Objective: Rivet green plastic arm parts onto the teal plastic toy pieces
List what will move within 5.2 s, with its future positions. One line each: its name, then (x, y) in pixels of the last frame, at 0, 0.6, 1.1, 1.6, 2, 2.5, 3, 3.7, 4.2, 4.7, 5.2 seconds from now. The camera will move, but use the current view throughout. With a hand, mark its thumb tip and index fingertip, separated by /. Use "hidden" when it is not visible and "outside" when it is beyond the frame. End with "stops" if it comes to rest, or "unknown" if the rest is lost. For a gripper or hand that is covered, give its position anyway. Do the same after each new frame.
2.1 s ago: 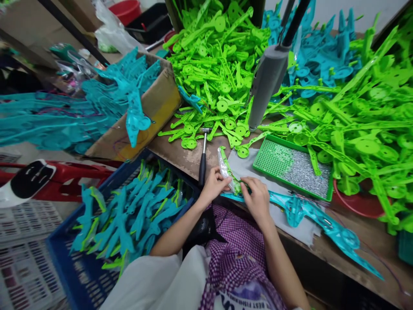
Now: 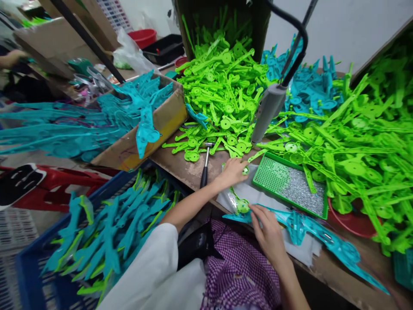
clear plastic insert: (231, 201) (231, 201) (231, 201) (231, 201) (231, 201) (231, 201) (231, 201) hidden hidden (225, 194) (224, 196)
green ribbed arm half: (237, 197) (226, 188) (226, 188) (226, 188) (225, 188) (228, 186) (227, 186) (230, 196) hidden hidden hidden
green arm with round disc: (252, 160) (237, 188) (242, 174) (242, 170) (244, 173) stops
green smooth arm cover: hidden hidden hidden hidden hidden hidden (221, 143) (234, 197) (233, 195) (233, 196) (231, 199)
left hand: (249, 176)/(250, 165) (238, 204)/(239, 193) (209, 193)/(212, 190) (186, 166)/(190, 164) (219, 144)/(223, 139) (230, 133)/(229, 125) (211, 137)/(222, 142) (226, 183)/(224, 180) (227, 180)/(224, 173) (227, 179)/(228, 171) (227, 180)/(228, 174)
right hand: (253, 219)/(248, 208) (237, 215)/(237, 197) (237, 191)/(242, 182) (239, 184)/(240, 181) (234, 198)/(232, 189) (241, 202)/(237, 196) (230, 153)/(227, 151) (250, 215)/(248, 208) (247, 204)/(245, 201) (245, 205)/(245, 202) (242, 209)/(243, 203)

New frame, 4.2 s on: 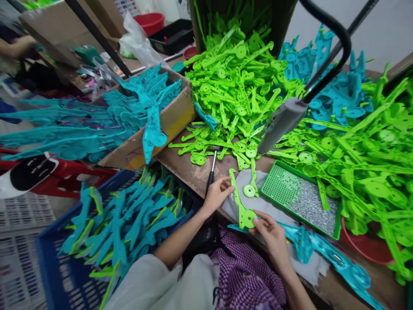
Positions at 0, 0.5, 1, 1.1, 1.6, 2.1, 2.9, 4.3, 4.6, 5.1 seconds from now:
left hand: (234, 187)/(231, 179) (234, 187)/(236, 179) (234, 188)/(235, 182) (233, 187)/(235, 180) (234, 185)/(235, 179) (235, 186)/(236, 179) (235, 186)/(235, 178) (239, 194)/(239, 184) stops
right hand: (255, 219)/(252, 212) (253, 219)/(252, 212) (249, 222)/(249, 213) (250, 221)/(249, 212) (253, 215)/(250, 210) (248, 227)/(244, 215) (248, 227)/(240, 215) (252, 234)/(247, 224) stops

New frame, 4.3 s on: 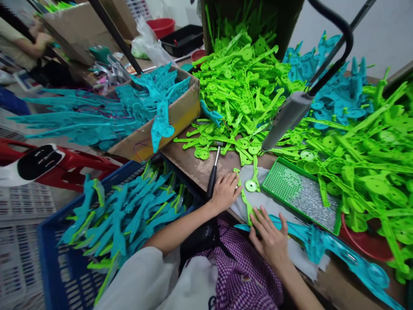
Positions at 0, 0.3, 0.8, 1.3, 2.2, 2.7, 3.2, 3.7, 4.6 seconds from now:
clear plastic insert: hidden hidden hidden hidden (238, 196) (237, 195) (239, 187) (241, 187) (243, 194)
green smooth arm cover: (246, 201) (246, 201) (247, 199) (244, 195) (243, 195) (244, 196) (245, 192) (248, 193) (248, 197)
left hand: (241, 187)/(241, 178) (241, 186)/(241, 178) (241, 186)/(241, 178) (239, 182)/(236, 168) (243, 169)/(240, 171) (248, 187)/(240, 171) (255, 204)/(247, 190) (255, 201)/(247, 191) (257, 217)/(249, 221)
right hand: (253, 225)/(249, 215) (252, 225)/(248, 213) (251, 225)/(249, 215) (250, 223)/(246, 209) (250, 225)/(248, 212) (251, 225)/(249, 212) (252, 225)/(251, 210) (261, 230)/(258, 216) (261, 224)/(251, 212)

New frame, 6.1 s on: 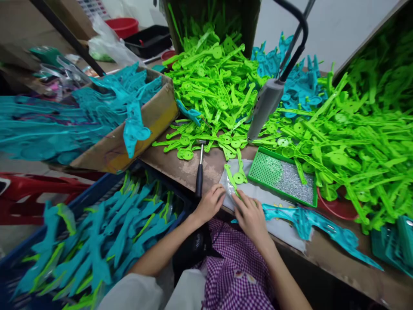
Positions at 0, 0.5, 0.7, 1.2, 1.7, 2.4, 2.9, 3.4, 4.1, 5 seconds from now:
gray electric screwdriver: (265, 107) (260, 112) (276, 123) (299, 128) (299, 130) (294, 133) (237, 141) (231, 146) (298, 131) (319, 141)
clear plastic insert: (228, 185) (233, 196) (233, 194) (236, 194) (235, 193) (235, 197) hidden hidden (233, 192) (229, 185)
green smooth arm cover: (233, 184) (241, 198) (241, 197) (242, 196) (242, 196) (242, 199) (241, 200) (242, 200) (241, 196) (238, 191)
left hand: (224, 197)/(228, 192) (232, 199)/(235, 187) (233, 202)/(235, 188) (233, 203)/(235, 188) (232, 202)/(235, 188) (234, 198)/(237, 185) (236, 197)/(237, 187) (236, 198)/(237, 187) (257, 239)/(262, 223) (248, 220)/(253, 212)
right hand: (238, 208)/(230, 195) (258, 129)/(262, 111) (263, 123)/(262, 122) (291, 127)/(283, 130) (293, 127)/(284, 131) (286, 135)/(274, 135) (231, 144)/(227, 150) (220, 151)/(222, 153) (292, 130)/(283, 132) (312, 147)/(287, 143)

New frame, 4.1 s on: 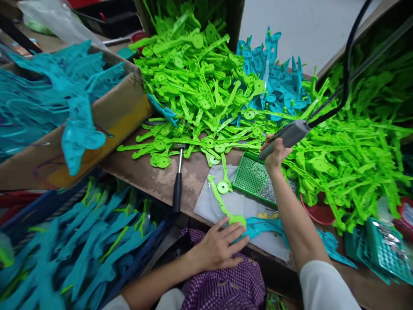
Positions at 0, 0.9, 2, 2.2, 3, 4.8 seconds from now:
gray electric screwdriver: (285, 139) (309, 160) (236, 187) (224, 192) (298, 153) hidden
clear plastic insert: (216, 204) (211, 197) (208, 200) (207, 197) (204, 186) hidden
green smooth arm cover: (224, 208) (220, 203) (216, 207) (216, 206) (217, 199) (212, 200)
left hand: (241, 259)/(246, 239) (231, 237)/(237, 227) (232, 239)/(238, 228) (231, 239)/(237, 227) (232, 208)/(229, 207) (224, 198)/(222, 201)
right hand: (278, 138)/(268, 139) (301, 166)/(273, 155) unknown

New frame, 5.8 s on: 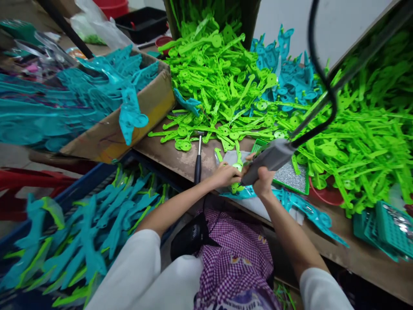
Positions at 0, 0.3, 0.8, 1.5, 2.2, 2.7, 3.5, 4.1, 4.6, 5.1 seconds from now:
gray electric screwdriver: (269, 160) (301, 163) (280, 135) (265, 84) stops
green smooth arm cover: (228, 173) (216, 171) (215, 169) (210, 162) (211, 161) (215, 159) stops
teal toy bow body: (286, 199) (269, 195) (265, 188) stops
thin red string: hidden hidden hidden hidden (325, 240) (320, 226) (297, 211) (296, 215) (323, 190) (298, 172)
left hand: (239, 178)/(237, 181) (227, 175)/(226, 175) (228, 175)/(223, 174) (222, 165)/(218, 166) (223, 165)/(218, 166) (243, 202)/(248, 191) (285, 209)/(286, 213) (292, 211)/(294, 208) (274, 202)/(279, 204) (266, 198)/(269, 201)
right hand: (255, 167)/(247, 164) (283, 170)/(274, 169) (260, 159)/(267, 145) (214, 179)/(214, 172) (331, 243)/(329, 234) (323, 233)/(318, 228) (302, 216)/(296, 219) (304, 221)/(296, 223) (372, 200)/(359, 193) (351, 123)/(343, 121)

